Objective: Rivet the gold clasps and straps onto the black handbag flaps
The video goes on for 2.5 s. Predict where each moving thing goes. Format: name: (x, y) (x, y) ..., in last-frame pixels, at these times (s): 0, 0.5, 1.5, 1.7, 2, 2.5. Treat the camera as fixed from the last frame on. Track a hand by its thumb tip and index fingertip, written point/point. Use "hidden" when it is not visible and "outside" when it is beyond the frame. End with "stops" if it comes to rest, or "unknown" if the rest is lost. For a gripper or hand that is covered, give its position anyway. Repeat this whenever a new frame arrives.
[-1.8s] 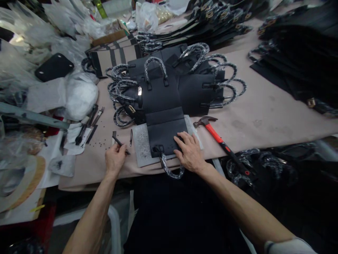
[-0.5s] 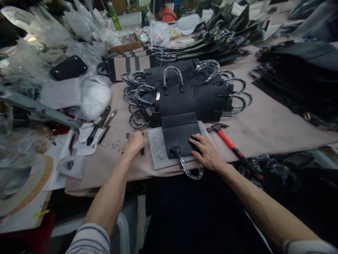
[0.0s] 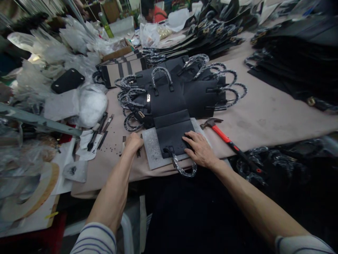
red-handled claw hammer: (226, 138) (226, 138) (226, 138) (226, 138) (226, 138) (227, 150)
thin metal punch rod: (140, 145) (163, 133) (176, 138) (176, 140) (180, 143) (180, 144)
left hand: (142, 142)/(139, 141) (164, 133)/(159, 128) (179, 140)/(177, 139) (179, 141)/(179, 141) (179, 144)/(181, 143) (181, 146)/(184, 146)
right hand: (186, 149)/(183, 139) (186, 149)/(183, 139) (186, 149)/(183, 138) (186, 149)/(183, 138) (210, 138)/(209, 131) (219, 148)/(222, 150)

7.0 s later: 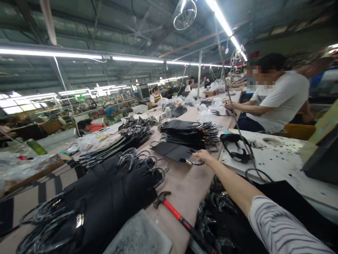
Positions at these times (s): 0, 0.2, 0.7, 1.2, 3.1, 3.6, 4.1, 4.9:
black handbag panel with handles: (174, 151) (176, 154) (172, 151) (173, 154) (169, 159) stops
black handbag panel with handles: (114, 202) (114, 202) (114, 202) (114, 202) outside (134, 245) (127, 225) outside
right hand: (190, 151)/(194, 154) (200, 165)/(202, 162) (202, 161)/(201, 160) (192, 168)/(190, 164) outside unknown

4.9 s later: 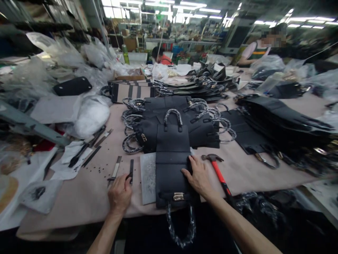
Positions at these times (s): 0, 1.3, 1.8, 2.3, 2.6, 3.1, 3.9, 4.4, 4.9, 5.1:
black handbag panel with handles: (174, 161) (174, 151) stops
thin metal punch rod: (128, 177) (121, 177) (144, 173) (146, 172) (144, 172) (140, 173) stops
left hand: (129, 178)/(129, 176) (125, 177)/(123, 175) (148, 172)/(143, 171) (153, 174)/(150, 172) (151, 173)/(147, 171) (146, 173)/(142, 172) (138, 171)/(136, 171) (125, 170)/(123, 171) (124, 170)/(120, 169) (120, 175)/(115, 173)
right hand: (185, 168)/(189, 157) (184, 191)/(179, 179) (183, 190)/(183, 181) (183, 182)/(182, 180) stops

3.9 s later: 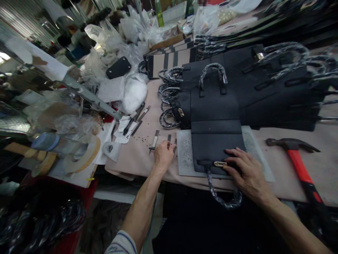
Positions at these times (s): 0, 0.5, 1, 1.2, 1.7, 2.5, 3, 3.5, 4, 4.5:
two-pronged metal punch: (155, 141) (156, 138) (156, 138) (155, 141) (157, 138) (177, 156) (186, 157) (187, 156) (188, 157) (190, 159)
left hand: (173, 145)/(171, 145) (161, 142)/(159, 143) (161, 142)/(157, 141) (158, 146)/(153, 143) (164, 142)/(157, 137) (188, 159)/(187, 155) (197, 160)/(197, 157) (198, 160)/(197, 157) (199, 160)/(199, 158) (200, 161)/(200, 159)

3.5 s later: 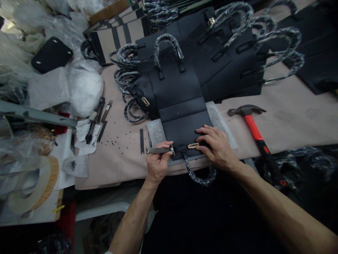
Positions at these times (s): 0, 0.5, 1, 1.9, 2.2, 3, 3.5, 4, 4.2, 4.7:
red-handled claw hammer: (258, 138) (258, 138) (258, 138) (254, 136) (253, 145) outside (223, 157) (261, 131) (258, 131) (260, 139)
two-pronged metal punch: (160, 150) (161, 150) (163, 152) (173, 149) (173, 148) (176, 147) (177, 151) (176, 148) (175, 149) (169, 148)
left hand: (170, 151)/(169, 148) (171, 151)/(171, 149) (173, 151)/(172, 150) (177, 152)/(178, 148) (176, 153)/(178, 148) (177, 153)/(180, 149) (176, 153)/(180, 151) (176, 152)/(179, 148) (178, 153)/(180, 148) (175, 151)/(176, 148)
right hand: (198, 145)/(197, 142) (198, 145)/(197, 142) (198, 145)/(197, 142) (241, 137)/(244, 128) (248, 143)/(256, 143) (336, 206)/(310, 191) (247, 185)/(254, 189) (259, 135)/(261, 142) (237, 136)/(236, 125) (214, 144)/(206, 132)

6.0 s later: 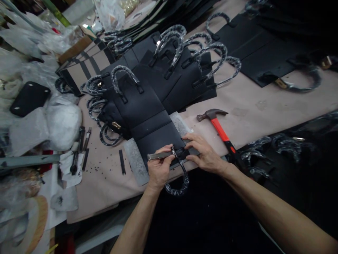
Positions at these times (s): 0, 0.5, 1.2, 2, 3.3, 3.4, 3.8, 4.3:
right hand: (187, 155)/(186, 150) (187, 155)/(187, 151) (186, 156)/(187, 151) (188, 157)/(183, 156) stops

